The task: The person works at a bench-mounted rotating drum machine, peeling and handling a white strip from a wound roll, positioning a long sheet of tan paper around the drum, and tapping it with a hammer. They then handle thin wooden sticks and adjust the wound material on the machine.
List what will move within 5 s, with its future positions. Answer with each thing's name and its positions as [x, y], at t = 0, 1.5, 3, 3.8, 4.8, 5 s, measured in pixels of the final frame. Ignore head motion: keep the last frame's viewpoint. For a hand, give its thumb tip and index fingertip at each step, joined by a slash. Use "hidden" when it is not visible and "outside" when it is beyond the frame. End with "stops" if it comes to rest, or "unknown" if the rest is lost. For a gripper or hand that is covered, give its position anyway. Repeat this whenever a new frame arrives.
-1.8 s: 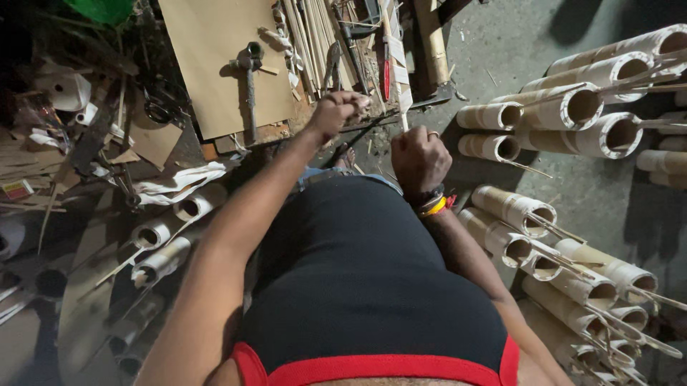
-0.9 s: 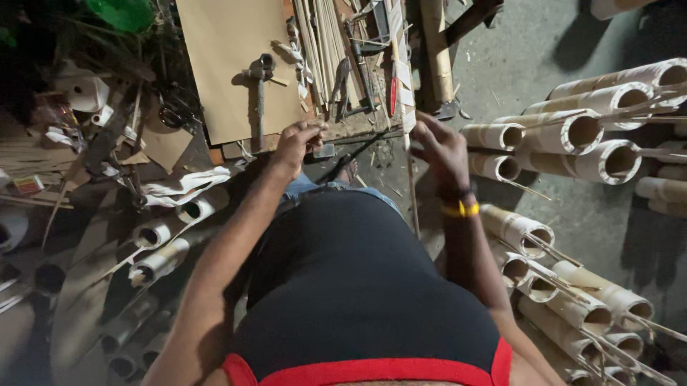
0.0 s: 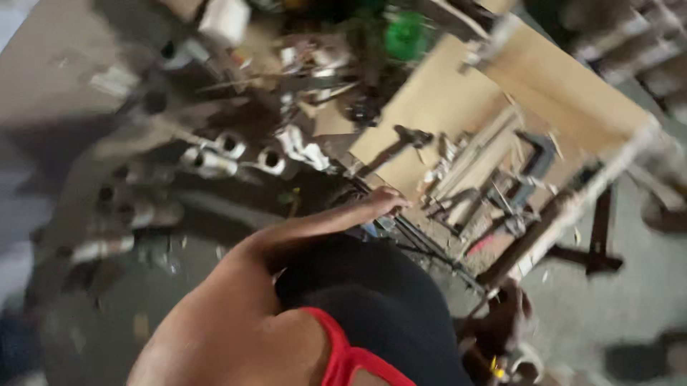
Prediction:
tan paper sheet: hidden outside [477, 171] [552, 130] [556, 122] [558, 123]
left hand: [411, 204]/[403, 211] [196, 1]/outside [449, 148]/[490, 112] [528, 146]/[587, 105] [519, 115]/[567, 115] [520, 109]/[569, 114]
right hand: [488, 288]/[498, 278] [465, 169]/[491, 169] [554, 174]/[559, 173] [639, 153]/[665, 163] [624, 161]/[640, 163] [621, 167]/[638, 165]

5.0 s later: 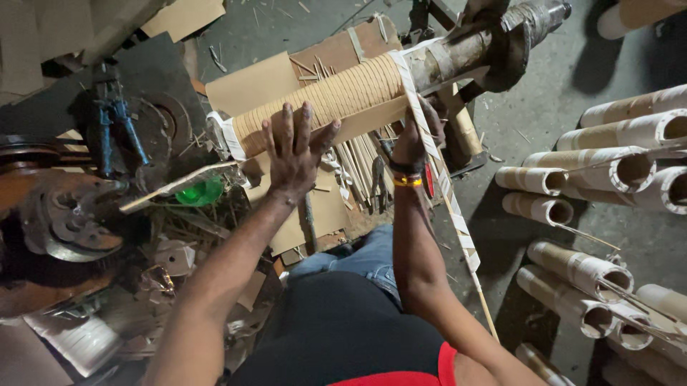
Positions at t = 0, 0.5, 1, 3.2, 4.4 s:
tan paper sheet: [341, 124] [345, 124] [346, 125] [303, 55] [320, 108]
left hand: [312, 136]/[337, 120] [317, 139]/[338, 120] [323, 135]/[337, 113] [298, 142]/[265, 82] [277, 152]/[276, 135]
right hand: [412, 98]/[418, 85] [414, 95]/[418, 77] [414, 92]/[422, 78] [338, 128]/[340, 122] [357, 118]/[352, 99]

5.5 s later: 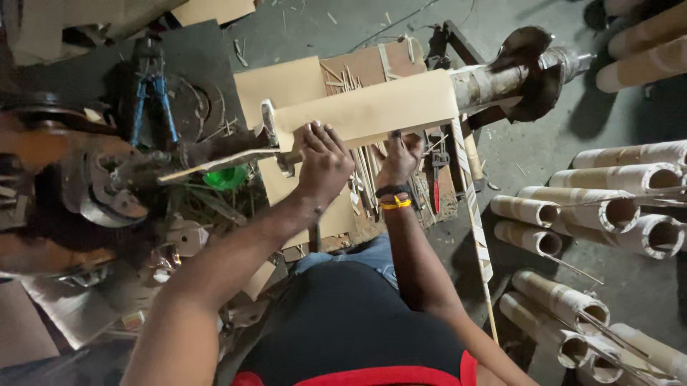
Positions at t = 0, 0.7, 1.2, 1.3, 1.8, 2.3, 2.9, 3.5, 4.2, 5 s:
tan paper sheet: [365, 112] [367, 113] [367, 114] [366, 112] [371, 109] [368, 109] [372, 111] [346, 107] [342, 112] [360, 121]
thin wooden stick wrapped in white strip: [476, 220] [476, 220] [476, 220] [476, 220] [476, 220] [476, 220] [462, 229] [440, 232] [439, 227] [444, 218]
winding drum with wound roll: [365, 113] [365, 113] [365, 113] [365, 113] [365, 113] [365, 113] [365, 113] [347, 106] [340, 110] [355, 115]
left hand: [324, 142]/[324, 124] [320, 137]/[326, 126] [325, 156]/[328, 136] [340, 159]/[326, 142] [376, 145]/[372, 90] [373, 138]/[384, 109] [363, 136]/[376, 113] [345, 136]/[336, 105] [338, 132]/[330, 104] [346, 124]/[337, 95]
right hand: [396, 122]/[411, 126] [403, 131]/[407, 129] [406, 119]/[401, 132] [406, 119]/[402, 132] [408, 115]/[406, 122] [418, 129]/[401, 134] [477, 258]/[463, 268] [453, 267]/[444, 284] [455, 266]/[447, 282] [457, 255]/[448, 270]

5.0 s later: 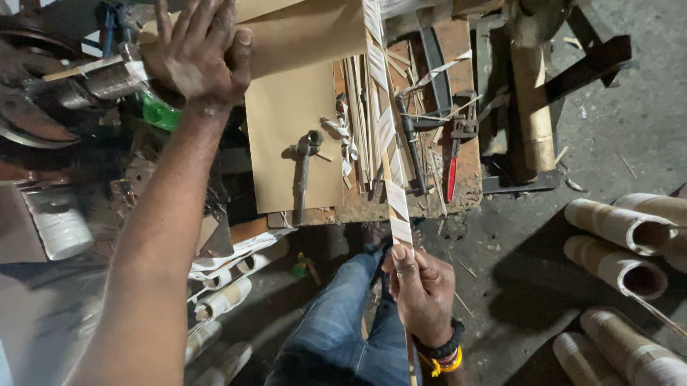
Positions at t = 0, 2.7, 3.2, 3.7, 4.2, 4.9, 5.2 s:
thin wooden stick wrapped in white strip: [395, 193] [392, 133] [392, 116] [385, 95] [381, 86] [386, 105] [395, 162]
right hand: [402, 250]/[388, 268] [386, 138]/[370, 164] [385, 120]/[371, 153] [378, 93]/[366, 128] [375, 90]/[364, 128] [374, 47]/[364, 92] [373, 17]/[364, 65]

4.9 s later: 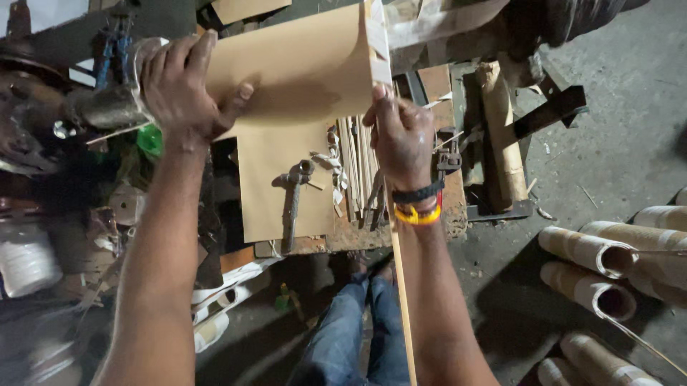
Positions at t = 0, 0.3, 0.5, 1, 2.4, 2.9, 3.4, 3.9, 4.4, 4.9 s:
tan paper sheet: [274, 73] [278, 65] [280, 68] [259, 72] [260, 71] [256, 71] [268, 69] [263, 72] stops
thin wooden stick wrapped in white strip: [386, 139] [393, 193] [394, 195] [401, 199] [404, 215] [401, 211] [403, 213] [394, 213] [404, 223] [424, 288]
left hand: [246, 89]/[208, 38] [251, 76]/[218, 25] [255, 77]/[221, 25] [384, 31]/outside [392, 25]/outside [393, 34]/outside [392, 19]/[386, 10] [396, 14]/[395, 12] [395, 12]/[383, 19] unknown
right hand: [381, 89]/[369, 127] [380, 63]/[368, 103] [378, 54]/[369, 94] [382, 47]/[376, 86] [390, 82]/[378, 114] [388, 77]/[377, 108] [384, 69]/[374, 98] [377, 58]/[368, 89] [375, 47]/[373, 83] [414, 89]/[404, 100]

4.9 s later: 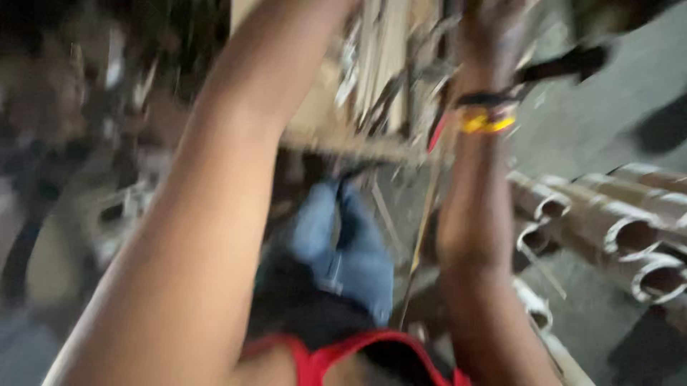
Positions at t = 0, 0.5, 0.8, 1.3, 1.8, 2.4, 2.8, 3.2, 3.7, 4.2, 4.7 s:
thin wooden stick wrapped in white strip: [429, 198] [444, 175] [445, 156] [451, 96] [442, 99] [447, 84] [448, 79] [467, 29] stops
metal hammer: [290, 89] [290, 89] [289, 72] [302, 109] outside outside outside outside [306, 116] hidden hidden
right hand: outside outside/[504, 6] outside/[494, 40] [479, 5]/[454, 44] [446, 9]/[427, 42] [445, 4]/[429, 44] [446, 9]/[428, 48] [471, 5]/[451, 23] outside outside outside

